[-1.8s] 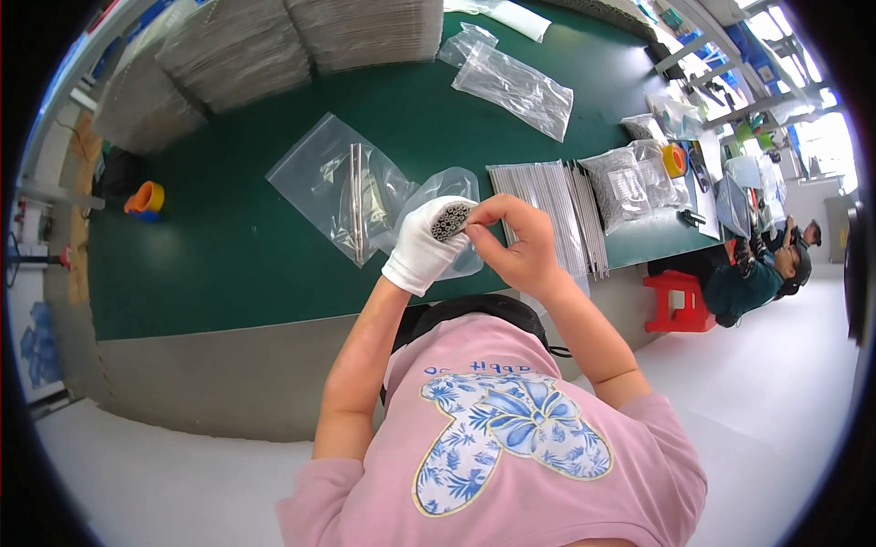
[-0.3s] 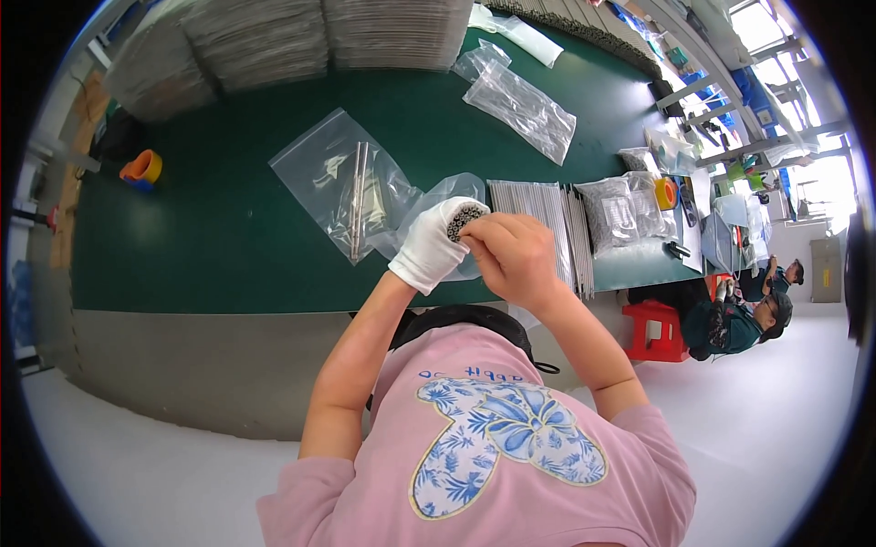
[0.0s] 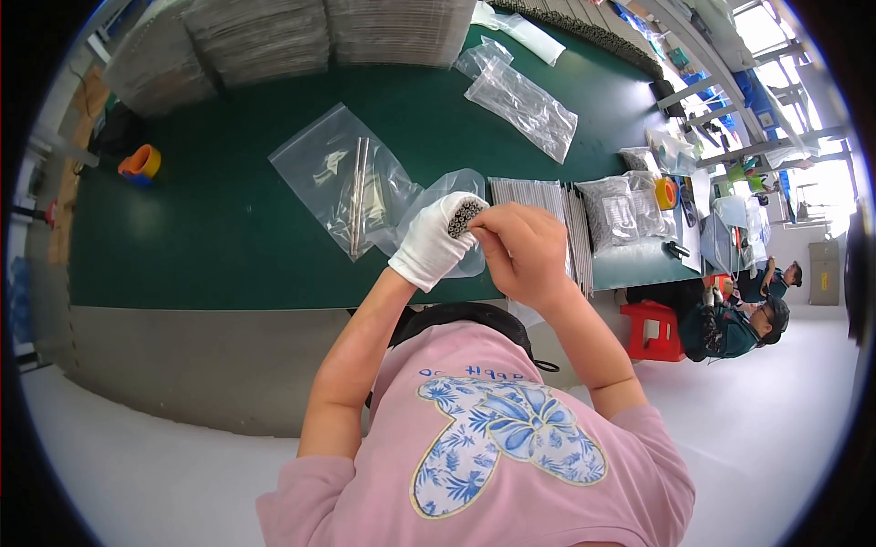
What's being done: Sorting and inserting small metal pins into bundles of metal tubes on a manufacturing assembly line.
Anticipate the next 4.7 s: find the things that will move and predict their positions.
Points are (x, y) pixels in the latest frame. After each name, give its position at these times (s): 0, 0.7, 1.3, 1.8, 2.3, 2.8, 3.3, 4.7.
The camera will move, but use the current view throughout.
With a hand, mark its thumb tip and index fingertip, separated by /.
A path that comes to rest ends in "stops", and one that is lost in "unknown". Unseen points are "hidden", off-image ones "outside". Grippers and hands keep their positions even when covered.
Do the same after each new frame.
small dark metal pin: (465, 230) hidden hidden hidden hidden hidden (459, 223) (442, 243)
right hand: (477, 232)/(481, 227) (468, 234)/(467, 231) (471, 222)/(471, 219) (463, 230)/(465, 225) (472, 221)/(473, 218) (464, 231)/(468, 228) (471, 225)/(473, 222) (460, 245)/(455, 236)

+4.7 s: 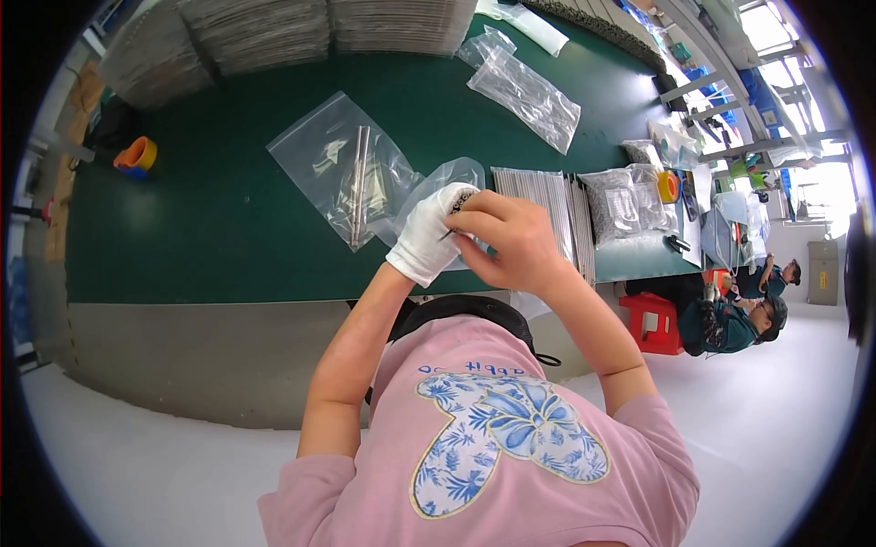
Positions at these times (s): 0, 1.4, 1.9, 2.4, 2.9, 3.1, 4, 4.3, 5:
bundle of metal tubes: (461, 202) (436, 202) (445, 205) (452, 205) (465, 203) stops
small dark metal pin: (448, 234) (456, 231) (457, 217) (460, 219) (462, 220) (463, 221) (470, 220) (471, 217) (463, 217)
left hand: (475, 221)/(477, 199) (466, 205)/(459, 191) (465, 219)/(462, 193) (466, 216)/(470, 192) (475, 215)/(477, 189) (479, 219)/(481, 194) (484, 218)/(482, 194) (483, 216)/(479, 192) (476, 216)/(479, 191)
right hand: (466, 236)/(461, 226) (460, 225)/(459, 227) (471, 219)/(469, 211) (471, 222)/(472, 216) (476, 223)/(473, 218) (479, 226)/(471, 219) (479, 214)/(480, 212) (477, 208)/(481, 207) (475, 216)/(475, 213)

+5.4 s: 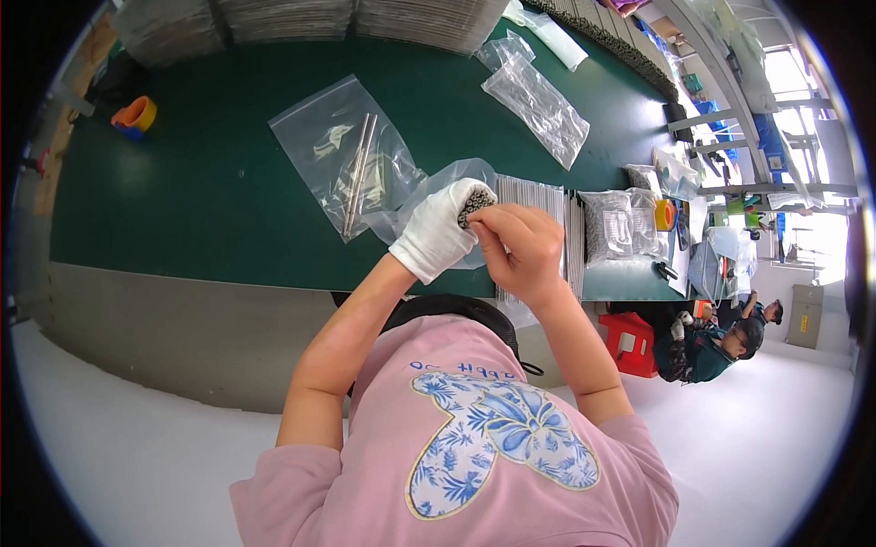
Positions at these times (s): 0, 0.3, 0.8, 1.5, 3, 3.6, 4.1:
bundle of metal tubes: (475, 206) (475, 205) (473, 204) (463, 208) (451, 210) stops
small dark metal pin: (468, 220) (470, 220) (473, 219) (478, 218) (542, 187) (510, 200) (510, 199)
right hand: (478, 226)/(480, 222) (478, 223)/(478, 218) (480, 221)/(482, 218) (513, 210)/(510, 209) (547, 185)/(557, 171) (526, 197)/(533, 182) (523, 204)/(527, 193)

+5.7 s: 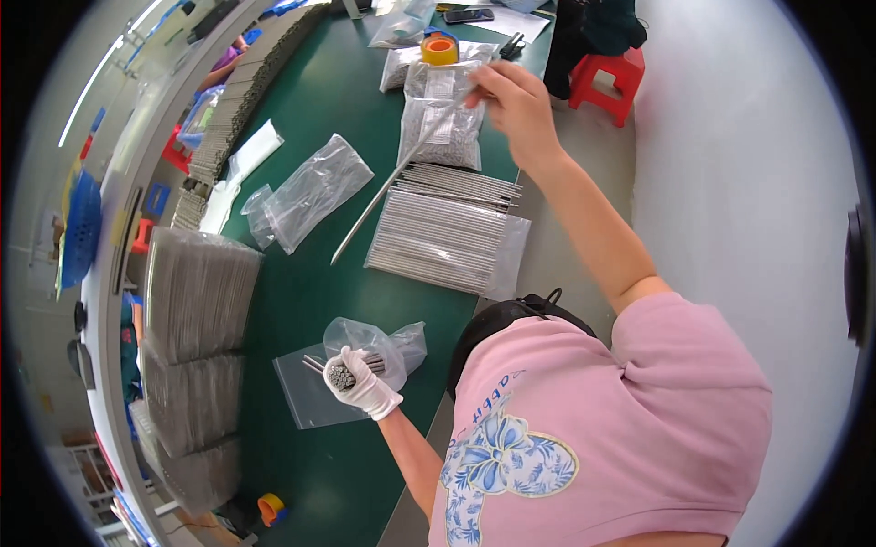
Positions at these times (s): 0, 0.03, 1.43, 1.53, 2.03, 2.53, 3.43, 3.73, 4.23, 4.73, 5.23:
bundle of metal tubes: (342, 376) (342, 375) (374, 360) (375, 360) (380, 350) (377, 350) (376, 346) (375, 346) (374, 350) (374, 356) (367, 365)
left hand: (344, 346)/(348, 354) (344, 348)/(346, 355) (386, 332)/(377, 348) (385, 330)/(374, 348) (393, 333)/(376, 338) (392, 338)/(373, 340) (388, 332)/(372, 338) (388, 332)/(370, 337) (390, 336)/(371, 339) (393, 340)/(378, 342) (384, 345)/(371, 347)
right hand: (472, 80)/(460, 86) (505, 79)/(492, 85) (456, 231)/(451, 230) (418, 283)/(412, 277) (368, 377)/(356, 377) (373, 376)/(365, 379) (374, 362)/(368, 366) (374, 369)/(367, 373) (376, 364)/(369, 366) (363, 372)/(354, 377) (364, 376)/(371, 367)

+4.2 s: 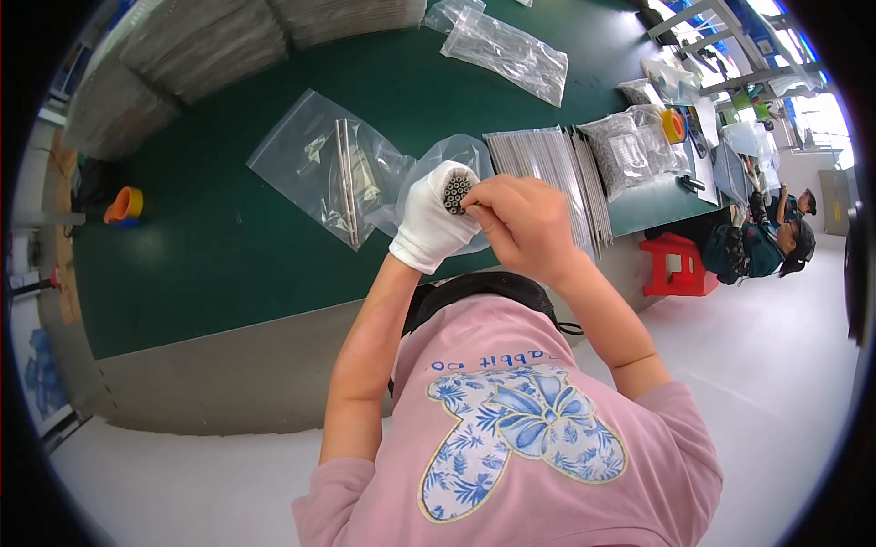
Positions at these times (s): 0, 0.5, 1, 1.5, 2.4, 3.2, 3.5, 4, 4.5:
bundle of metal tubes: (457, 194) (443, 197) (420, 194) (409, 185) (405, 194) (435, 211) stops
small dark metal pin: (460, 208) (467, 205) hidden hidden hidden (498, 195) (477, 198) stops
long thin metal tube: hidden hidden hidden (690, 150) (577, 185) hidden hidden hidden hidden
left hand: (482, 203)/(474, 185) (474, 208)/(465, 194) (453, 201)/(443, 188) (444, 183)/(427, 175) (430, 187)/(428, 179) (473, 210)/(464, 199) stops
right hand: (477, 209)/(477, 203) (482, 202)/(484, 197) (461, 204)/(475, 206) (762, 152)/(749, 147) (589, 234)/(582, 238) (510, 190)/(514, 182) (492, 192)/(491, 184) (483, 193)/(483, 189) (484, 187)/(487, 181)

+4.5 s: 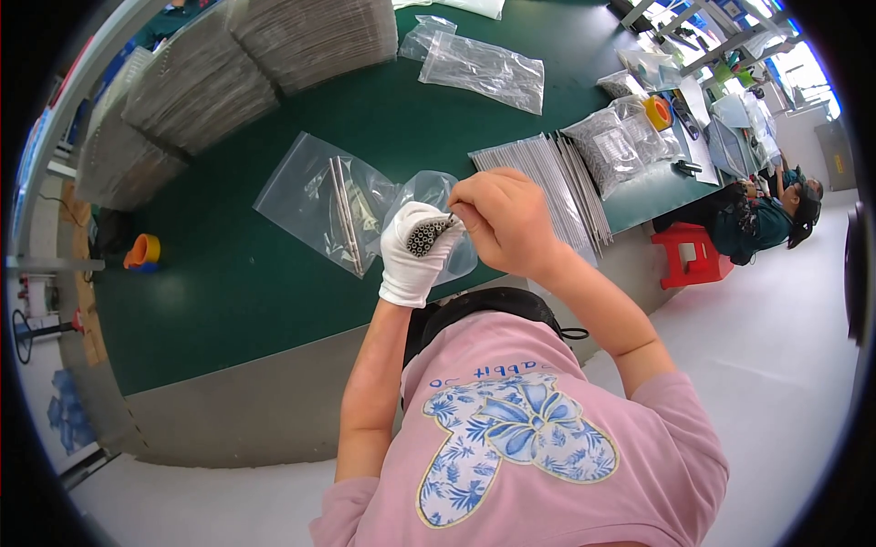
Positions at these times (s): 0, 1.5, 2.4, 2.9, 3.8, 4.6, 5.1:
bundle of metal tubes: (426, 237) (426, 234) (435, 233) (434, 235) (399, 230) (404, 229) (416, 233)
long thin metal tube: hidden hidden hidden hidden (577, 110) (569, 191) hidden
left hand: (460, 228)/(448, 220) (458, 223)/(448, 214) (461, 226)/(452, 211) (465, 228)/(455, 221) (431, 221)/(422, 216) (424, 215)/(426, 205) (443, 220)/(438, 207)
right hand: (458, 208)/(458, 202) (449, 212)/(449, 206) (459, 211)/(457, 205) (456, 203)/(455, 200) (671, 58)/(665, 60) (594, 232)/(587, 240) (501, 185)/(499, 178)

